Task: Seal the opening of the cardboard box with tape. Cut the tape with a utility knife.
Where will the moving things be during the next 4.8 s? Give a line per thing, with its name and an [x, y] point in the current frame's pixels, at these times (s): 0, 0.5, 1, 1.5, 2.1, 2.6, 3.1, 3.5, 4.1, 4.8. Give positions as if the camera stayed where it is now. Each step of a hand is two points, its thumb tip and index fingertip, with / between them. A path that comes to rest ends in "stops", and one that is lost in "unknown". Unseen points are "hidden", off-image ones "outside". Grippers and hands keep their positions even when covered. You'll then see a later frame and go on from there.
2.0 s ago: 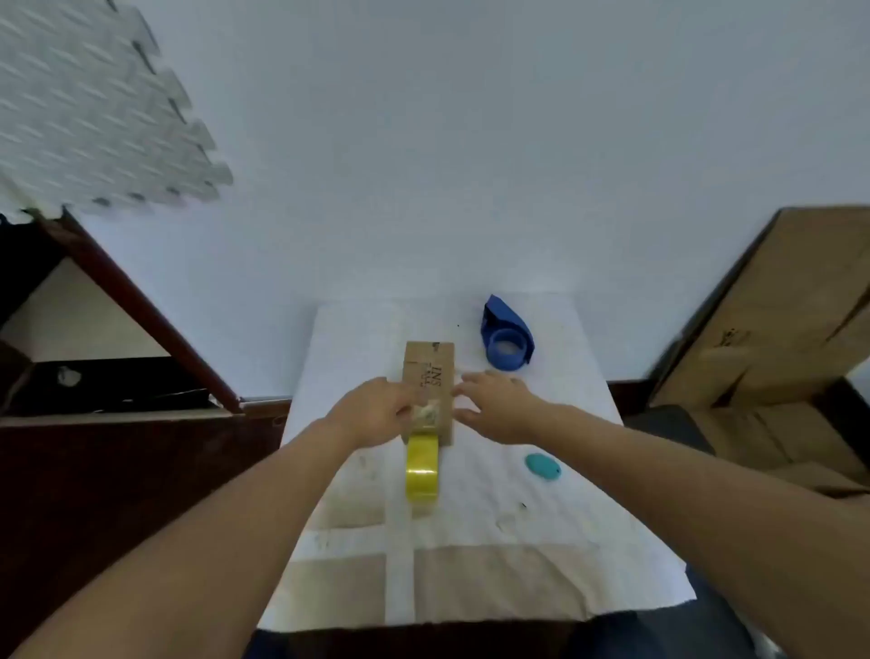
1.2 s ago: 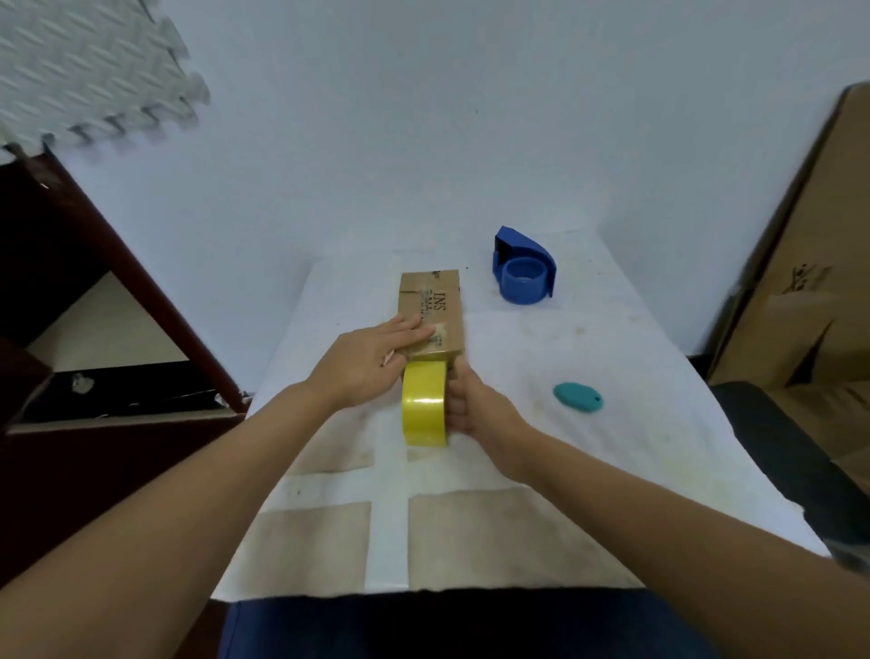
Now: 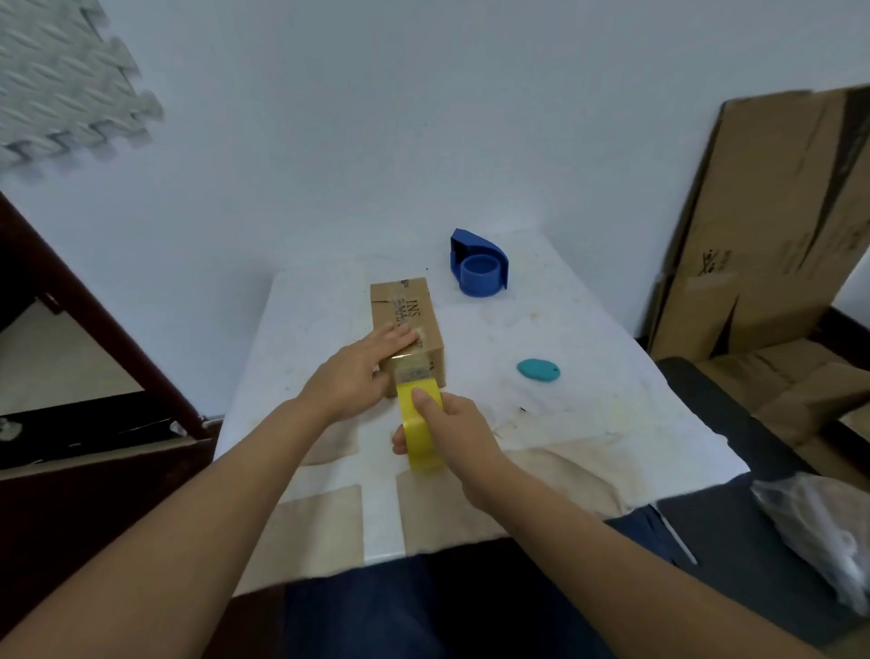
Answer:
yellow tape roll: [421, 424] [416, 430] [416, 424] [436, 388] [436, 388] [436, 388] [436, 388] [436, 388] [443, 395] [429, 427]
small teal utility knife: [538, 370] [538, 370] [538, 370] [538, 370] [508, 351] [527, 359] [503, 330] [470, 327] [462, 336] [455, 343]
small cardboard box: [406, 333] [406, 333] [406, 333] [406, 333] [411, 332] [457, 332] stops
left hand: [381, 372]/[413, 328] [409, 335]/[415, 325] [417, 353]/[415, 336] [421, 360]/[417, 337] [420, 359]/[423, 329] [462, 364]/[469, 330] [449, 364]/[462, 326] [409, 323]/[416, 334] [452, 369]/[455, 391] [450, 380]/[444, 409]
right hand: [418, 390]/[403, 410] [415, 386]/[404, 407] [415, 382]/[407, 401] [471, 354]/[466, 383] [500, 346]/[494, 356] [529, 354]/[512, 357] [497, 322]/[491, 342] [463, 321]/[458, 331] [455, 331]/[456, 338] [448, 340]/[452, 332]

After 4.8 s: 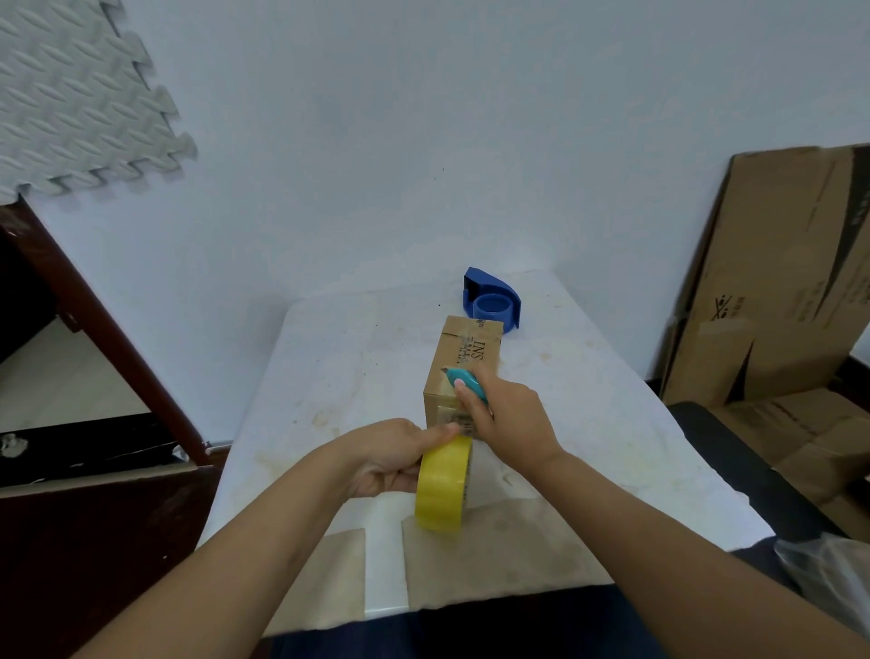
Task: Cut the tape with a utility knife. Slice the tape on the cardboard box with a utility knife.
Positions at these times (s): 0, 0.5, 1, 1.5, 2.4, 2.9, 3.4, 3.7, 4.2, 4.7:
yellow tape roll: [443, 484] [431, 484] [437, 480] [436, 485] [435, 484] [436, 484] [435, 486] [425, 492] [482, 488] [549, 398]
small teal utility knife: [466, 385] [466, 383] [468, 382] [466, 405] [450, 416] [449, 418] [448, 418] [454, 390] [555, 367] [644, 390]
left hand: [460, 423]/[453, 451] [462, 429]/[460, 444] [462, 419]/[468, 436] [456, 425]/[465, 436] [448, 433]/[460, 443] [451, 430]/[461, 441] [455, 426]/[461, 440] [448, 443]/[453, 451] [500, 447]/[508, 446] [567, 416]/[573, 415]
right hand: [459, 381]/[463, 372] [460, 378]/[462, 371] [458, 375]/[460, 379] [454, 404]/[463, 408] [447, 414]/[456, 408] [448, 412]/[454, 404] [456, 416]/[453, 406] [445, 388]/[457, 398] [555, 363]/[542, 362] [642, 386]/[626, 386]

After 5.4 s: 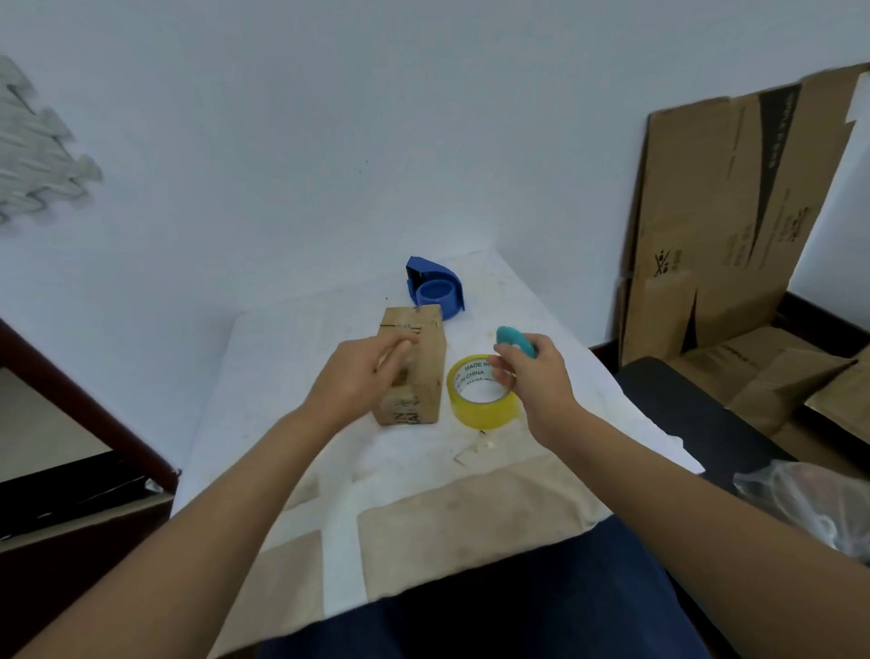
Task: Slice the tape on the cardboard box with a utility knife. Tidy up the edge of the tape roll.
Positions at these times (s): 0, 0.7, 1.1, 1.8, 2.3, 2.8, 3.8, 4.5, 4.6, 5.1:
yellow tape roll: [483, 390] [483, 390] [483, 390] [483, 390] [483, 390] [483, 390] [478, 387] [484, 387] [486, 389] [469, 403]
small teal utility knife: [515, 342] [413, 344] [418, 355] [421, 353] [422, 353] [506, 339] [516, 389] stops
small cardboard box: [409, 363] [397, 368] [398, 368] [398, 365] [397, 365] [392, 360] [371, 349] stops
left hand: [405, 343]/[418, 341] [387, 370]/[394, 348] [406, 392]/[404, 362] [419, 418]/[403, 375] [423, 418]/[404, 374] [418, 393]/[392, 374] [417, 397]/[441, 360] [454, 369]/[473, 355] [460, 366]/[475, 355] [464, 391]/[462, 359]
right hand: [506, 342]/[510, 338] [421, 362]/[402, 367] [424, 374]/[402, 370] [426, 372]/[410, 375] [427, 372]/[410, 375] [506, 336]/[502, 312] [489, 397]/[504, 391] [494, 392]/[510, 391] [494, 390]/[510, 391] [492, 383]/[484, 374]

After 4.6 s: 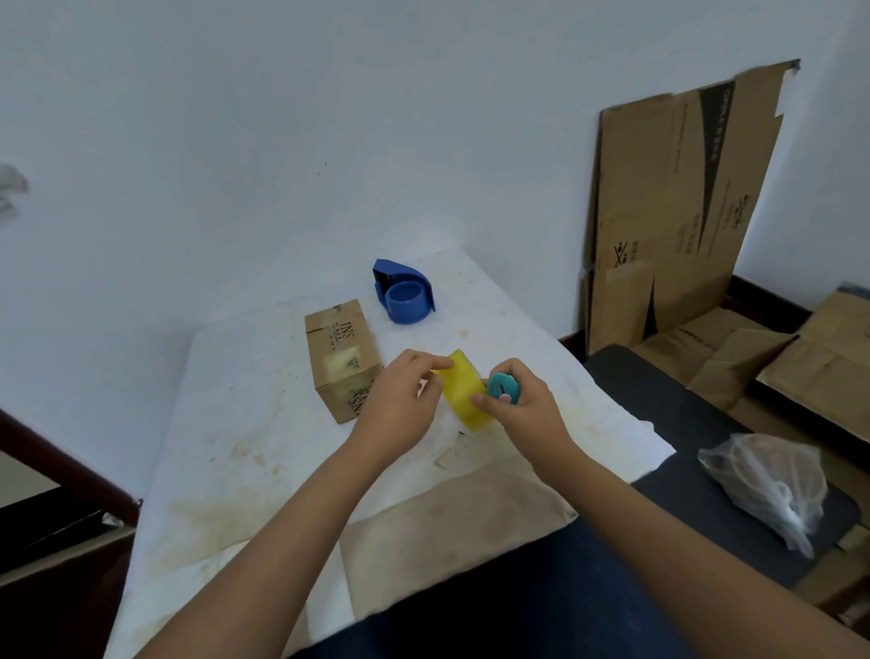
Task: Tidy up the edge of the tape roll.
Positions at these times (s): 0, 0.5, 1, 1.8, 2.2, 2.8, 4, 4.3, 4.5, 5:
yellow tape roll: [464, 390] [447, 406] [447, 404] [447, 406] [435, 390] [455, 386] [438, 386] [441, 385] [443, 387] [458, 398]
small teal utility knife: [503, 389] [497, 391] [491, 382] [476, 379] [490, 387] [496, 406] [478, 393] [486, 400] [494, 402] [516, 406]
left hand: [436, 368]/[450, 356] [441, 394]/[437, 361] [441, 417]/[444, 393] [427, 392]/[436, 355] [408, 386]/[409, 353] [430, 363]/[458, 320] [410, 356]/[426, 335] [427, 360]/[439, 340] [431, 365]/[433, 346] [451, 398]/[446, 351]
right hand: [472, 391]/[488, 390] [469, 384]/[461, 374] [468, 378]/[462, 360] [451, 365]/[447, 393] [483, 403]/[460, 390] [468, 420]/[462, 406] [447, 390]/[438, 382] [455, 396]/[445, 385] [468, 398]/[455, 382] [492, 402]/[476, 404]

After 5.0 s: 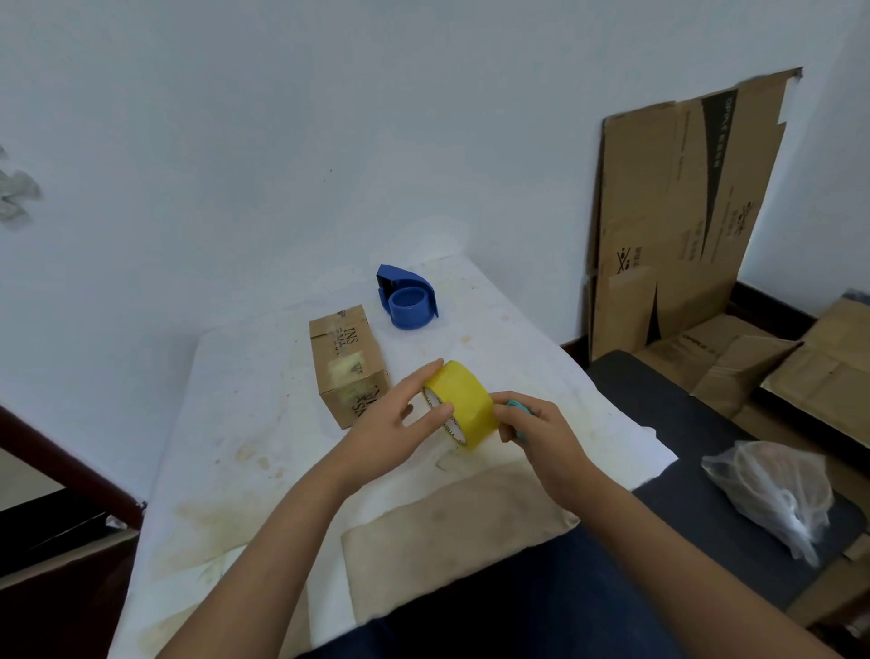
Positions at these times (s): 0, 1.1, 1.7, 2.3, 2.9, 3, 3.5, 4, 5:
yellow tape roll: [459, 404] [432, 416] [429, 413] [468, 438] [471, 443] [468, 438] [441, 437] [437, 439] [449, 411]
small teal utility knife: [518, 412] [482, 415] [484, 409] [502, 409] [519, 398] [513, 403] [484, 426] [485, 428] [501, 407]
left hand: [453, 403]/[448, 356] [399, 390]/[415, 355] [404, 396]/[419, 381] [469, 420]/[478, 428] [440, 437]/[468, 428] [443, 424]/[464, 423] [431, 368]/[447, 388] [436, 366]/[450, 387] [420, 359]/[439, 368]
right hand: [494, 407]/[477, 409] [442, 415]/[445, 422] [461, 414]/[445, 419] [465, 384]/[474, 425] [468, 385]/[504, 424] [469, 378]/[494, 427] [439, 434]/[444, 434] [448, 444]/[445, 439] [455, 386]/[481, 392]

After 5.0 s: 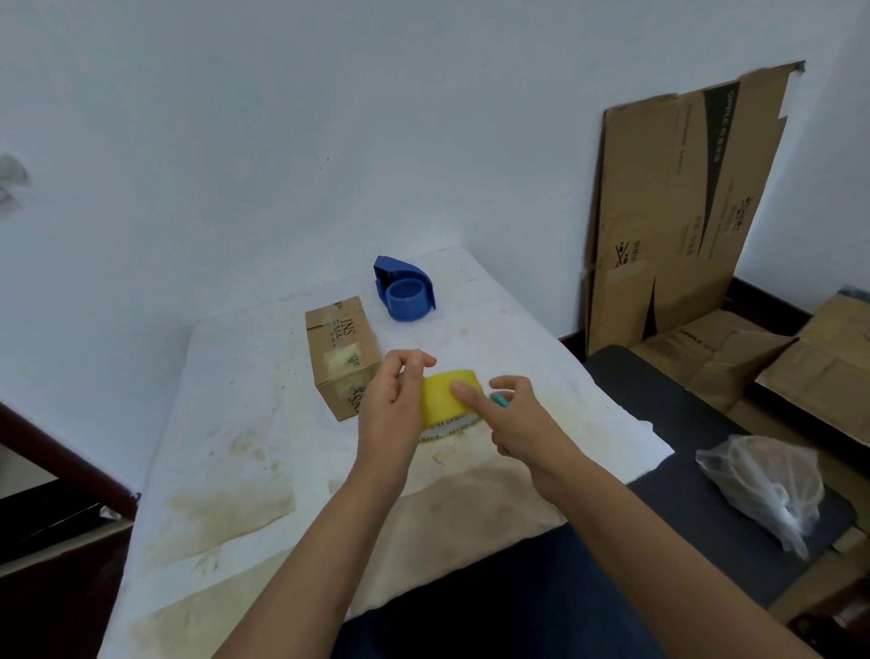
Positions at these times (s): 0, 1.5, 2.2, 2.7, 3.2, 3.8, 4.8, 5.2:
yellow tape roll: [447, 404] [455, 407] [460, 403] [462, 403] [465, 406] [467, 409] [470, 415] [464, 420]
small teal utility knife: [499, 399] [501, 438] [506, 437] [508, 436] [506, 443] [507, 443] [502, 433] [492, 437]
left hand: [418, 351]/[438, 360] [413, 402]/[439, 346] [417, 402]/[444, 345] [428, 400]/[449, 343] [431, 405]/[455, 347] [430, 408]/[454, 353] [454, 398]/[458, 385] [429, 422]/[442, 404]
right hand: [453, 378]/[479, 385] [462, 384]/[470, 412] [482, 404]/[484, 409] [472, 400]/[479, 411] [477, 416]/[481, 416] [486, 410]/[488, 415] [465, 426]/[465, 420] [465, 432]/[463, 427]

